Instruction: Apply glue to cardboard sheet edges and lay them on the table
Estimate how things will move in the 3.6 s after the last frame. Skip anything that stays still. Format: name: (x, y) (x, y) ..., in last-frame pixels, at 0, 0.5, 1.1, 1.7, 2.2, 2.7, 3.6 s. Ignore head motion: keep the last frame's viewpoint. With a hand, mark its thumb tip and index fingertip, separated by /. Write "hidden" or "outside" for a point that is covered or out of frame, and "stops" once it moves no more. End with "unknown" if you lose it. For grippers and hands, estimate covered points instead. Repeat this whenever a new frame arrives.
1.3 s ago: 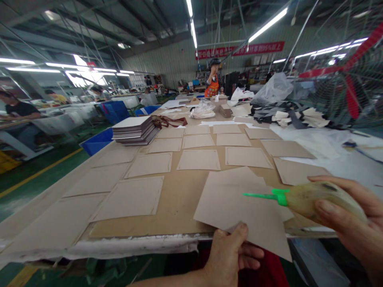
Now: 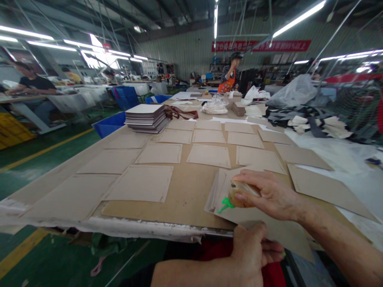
glue bottle with green nozzle: (242, 194) (243, 190) (248, 164) (260, 164) (306, 179) (344, 216) (344, 211)
beige cardboard sheet: (262, 216) (263, 216) (258, 206) (256, 206) stops
right hand: (238, 194)/(232, 183) (240, 187)/(235, 179) (245, 160)/(244, 157) (256, 161)/(256, 158) (300, 174)/(300, 171) (336, 210)/(327, 198) (337, 206)/(330, 195)

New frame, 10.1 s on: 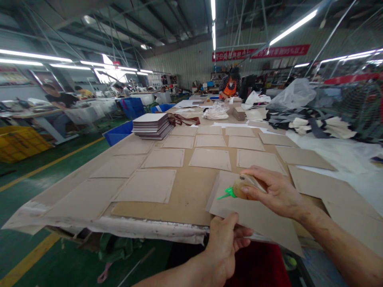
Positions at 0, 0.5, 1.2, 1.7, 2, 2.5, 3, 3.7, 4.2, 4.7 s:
glue bottle with green nozzle: (248, 187) (240, 190) (234, 188) (241, 169) (242, 163) (266, 167) (305, 178) (297, 181) (338, 231) (317, 199)
beige cardboard sheet: (253, 209) (252, 212) (254, 213) (252, 204) (253, 203) (251, 204) (250, 204) (243, 202) stops
left hand: (238, 214)/(237, 213) (237, 214)/(236, 218) (238, 215)/(237, 218) (238, 214)/(242, 218) (239, 213)/(242, 218) (239, 212)/(237, 219) (239, 214)/(235, 218) (232, 211)/(228, 215) stops
right hand: (244, 186)/(240, 177) (235, 189)/(231, 178) (228, 186)/(224, 179) (236, 166)/(236, 162) (238, 160)/(239, 159) (260, 165)/(260, 162) (298, 174)/(297, 170) (292, 177)/(289, 170) (329, 230)/(316, 211) (308, 196)/(304, 186)

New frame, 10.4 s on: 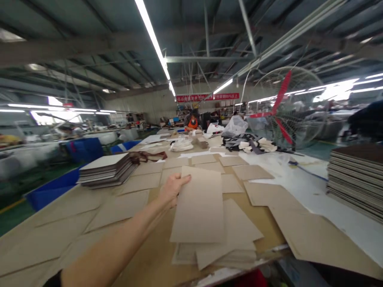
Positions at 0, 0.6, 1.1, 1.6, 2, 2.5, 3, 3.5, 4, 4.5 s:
glue bottle with green nozzle: hidden hidden (263, 222) (216, 225) (204, 231) (197, 232) (201, 206) (201, 195) (221, 190) (216, 193)
beige cardboard sheet: (199, 205) (214, 251) (215, 241) (221, 235) (220, 240) (221, 242) (220, 238) stops
left hand: (193, 176)/(191, 177) (183, 252)/(182, 250) (201, 262)/(202, 272) (210, 258)/(219, 266) (210, 261)/(216, 270) (211, 261)/(217, 270) (211, 260)/(217, 268) (210, 258)/(216, 268) (211, 257)/(215, 268) (212, 256)/(215, 268)

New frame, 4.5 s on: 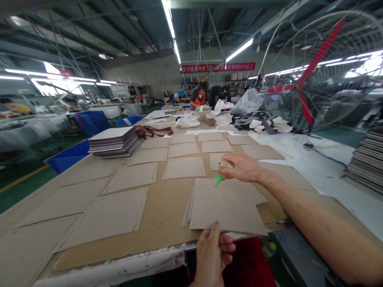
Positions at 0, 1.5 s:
glue bottle with green nozzle: (226, 169) (300, 219)
right hand: (224, 168)/(223, 164) (293, 218)/(283, 203)

